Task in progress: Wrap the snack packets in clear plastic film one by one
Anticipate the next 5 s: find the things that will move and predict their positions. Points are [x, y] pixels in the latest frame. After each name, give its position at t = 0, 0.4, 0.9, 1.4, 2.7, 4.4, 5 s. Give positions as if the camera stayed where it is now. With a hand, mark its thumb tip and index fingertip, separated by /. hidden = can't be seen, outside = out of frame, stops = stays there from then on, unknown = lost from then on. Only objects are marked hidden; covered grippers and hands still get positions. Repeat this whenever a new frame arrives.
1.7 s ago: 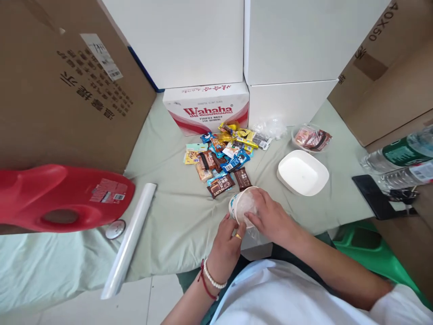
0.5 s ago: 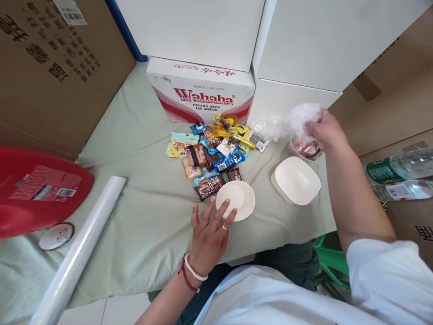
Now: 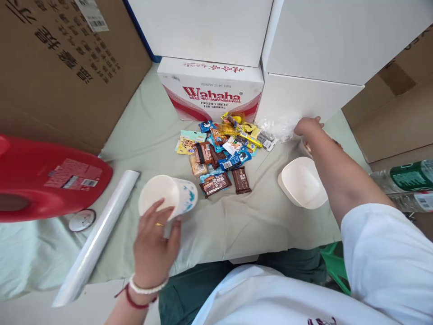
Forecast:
white paper bowl with blue print: [168, 198] [129, 175] [131, 172] [174, 175] [349, 115] stops
crumpled wad of plastic film: [287, 128] [291, 130] [297, 132] stops
clear plastic film sheet: hidden hidden [277, 156] [251, 202] [251, 202] [237, 231] [235, 230]
left hand: [177, 217]/[177, 210] [143, 187]/[139, 182] [166, 224]/[149, 210] [174, 192]/[174, 188] [219, 224]/[217, 224] [200, 226]/[196, 232] [205, 217]/[202, 223]
right hand: [289, 127]/[297, 125] [274, 132]/[268, 129] [282, 162]/[284, 161] [287, 231]/[272, 222] [327, 172]/[320, 171] [276, 247]/[266, 250] [256, 230]/[254, 231]

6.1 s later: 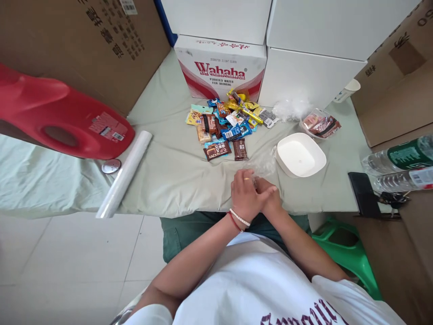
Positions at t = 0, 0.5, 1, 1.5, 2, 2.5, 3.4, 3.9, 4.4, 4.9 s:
clear plastic film sheet: [258, 169] [235, 171] [238, 174] [229, 184] [238, 188] [239, 190] [238, 193] [244, 194] [241, 196] [241, 196]
dark brown snack packet: [240, 149] [240, 149] [240, 149] [240, 149] [240, 149] [238, 150] [215, 158] [218, 170] [217, 167] [215, 165]
brown snack packet with white lettering: [217, 150] [217, 150] [217, 150] [217, 150] [217, 150] [217, 150] [221, 155] [223, 158] [217, 162] [217, 162]
left hand: [268, 185]/[254, 176] [199, 182]/[191, 179] [216, 175]/[220, 173] [205, 195]/[209, 186] [211, 192]/[212, 178] [215, 201]/[214, 180] stops
right hand: [249, 185]/[249, 187] [259, 178]/[259, 179] [256, 185]/[256, 185] [252, 178]/[253, 179] [273, 178]/[275, 176] [235, 147]/[245, 145] [217, 155]/[215, 149] [229, 159]/[226, 158] [220, 162]/[216, 161] [213, 174]/[216, 159]

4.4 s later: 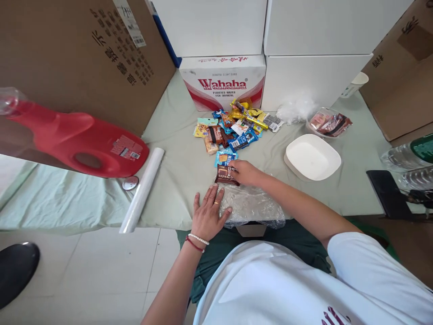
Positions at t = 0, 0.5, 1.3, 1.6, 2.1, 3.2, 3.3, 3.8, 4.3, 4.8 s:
clear plastic film sheet: [252, 203] [253, 204] [246, 199] [249, 193] [247, 198] [244, 177] stops
dark brown snack packet: [227, 176] [225, 174] [258, 182] [274, 163] [235, 180] [241, 181] [241, 181] [243, 180] [244, 180] [234, 182]
brown snack packet with white lettering: [227, 171] [226, 171] [260, 179] [276, 161] [235, 179] [241, 180] [241, 180] [243, 180] [244, 180] [234, 182]
left hand: [229, 207]/[225, 189] [229, 208]/[225, 188] [225, 192]/[222, 178] [226, 191]/[224, 175] [227, 190]/[223, 174] [220, 165]/[218, 168] [218, 165]/[214, 163] [232, 192]/[241, 180] [235, 189]/[242, 179] [220, 188]/[229, 183]
right hand: [229, 171]/[225, 170] [223, 183]/[225, 168] [254, 184]/[257, 179] [267, 162]/[273, 160] [240, 187]/[238, 175] [269, 158]/[265, 154] [258, 165]/[251, 163] [245, 165]/[240, 164] [238, 162]/[239, 163] [245, 187]/[232, 185]

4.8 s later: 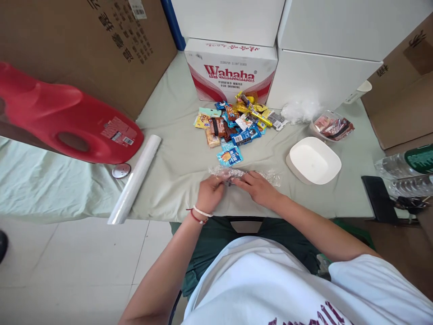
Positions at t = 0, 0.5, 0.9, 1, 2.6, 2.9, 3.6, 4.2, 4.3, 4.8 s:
clear plastic film sheet: [244, 177] [246, 178] [252, 178] [253, 178] [277, 161] [311, 156] [318, 139] [323, 125] [326, 123] [326, 123]
dark brown snack packet: [235, 178] [237, 178] [246, 177] [246, 177] [277, 161] [310, 156] [317, 139] [323, 125] [326, 123] [326, 123]
brown snack packet with white lettering: [235, 178] [237, 178] [246, 177] [246, 177] [277, 161] [310, 156] [317, 139] [323, 125] [326, 123] [326, 123]
left hand: [220, 184]/[229, 179] [226, 174]/[222, 176] [250, 190]/[251, 175] [250, 191]/[251, 175] [215, 193]/[220, 191] stops
right hand: [246, 184]/[232, 181] [243, 187]/[231, 185] [268, 179]/[261, 177] [271, 174]/[268, 171] [277, 166]/[274, 155] [318, 152]/[317, 146] unknown

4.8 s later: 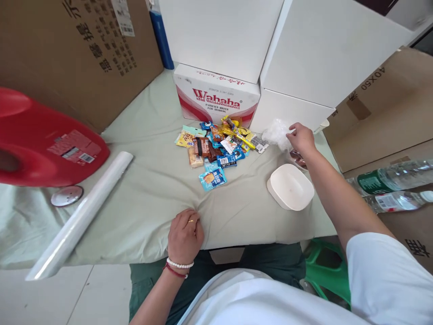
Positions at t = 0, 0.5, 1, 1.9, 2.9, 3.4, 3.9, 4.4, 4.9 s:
crumpled wad of plastic film: [279, 133] [281, 146] [267, 154] [281, 138] stops
clear plastic film sheet: hidden [279, 155] [255, 192] [236, 215] [245, 218] [241, 217] [237, 205] [246, 197] [235, 211]
left hand: [195, 220]/[202, 218] [217, 204]/[213, 199] [257, 192]/[248, 185] [230, 199]/[224, 204] [252, 223]/[239, 213] [206, 201]/[203, 211] [199, 201]/[187, 192] [230, 203]/[237, 186] [194, 234]/[199, 235]
right hand: [288, 136]/[287, 132] [289, 150]/[295, 149] [283, 150]/[284, 154] [257, 211]/[255, 205] [253, 214]/[249, 215] [267, 205]/[263, 208] [262, 196]/[259, 199] [255, 200]/[253, 203] [259, 192]/[257, 195]

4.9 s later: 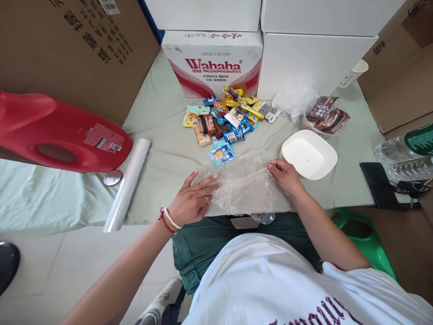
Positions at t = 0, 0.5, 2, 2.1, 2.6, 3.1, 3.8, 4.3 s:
dark blue snack packet: [238, 132] [238, 132] [238, 132] [238, 132] [238, 132] [238, 132] [238, 127] [249, 134]
left hand: [208, 204]/[213, 205] [214, 187]/[211, 194] [230, 197]/[238, 192] [224, 188]/[228, 185] [226, 186]/[225, 172] [225, 189]/[222, 172] stops
right hand: [267, 164]/[267, 167] [265, 155]/[265, 158] [219, 222]/[215, 218] [221, 227]/[218, 223] [259, 203]/[253, 189] [262, 160]/[257, 161] [242, 135]/[237, 120] [250, 144]/[250, 135]

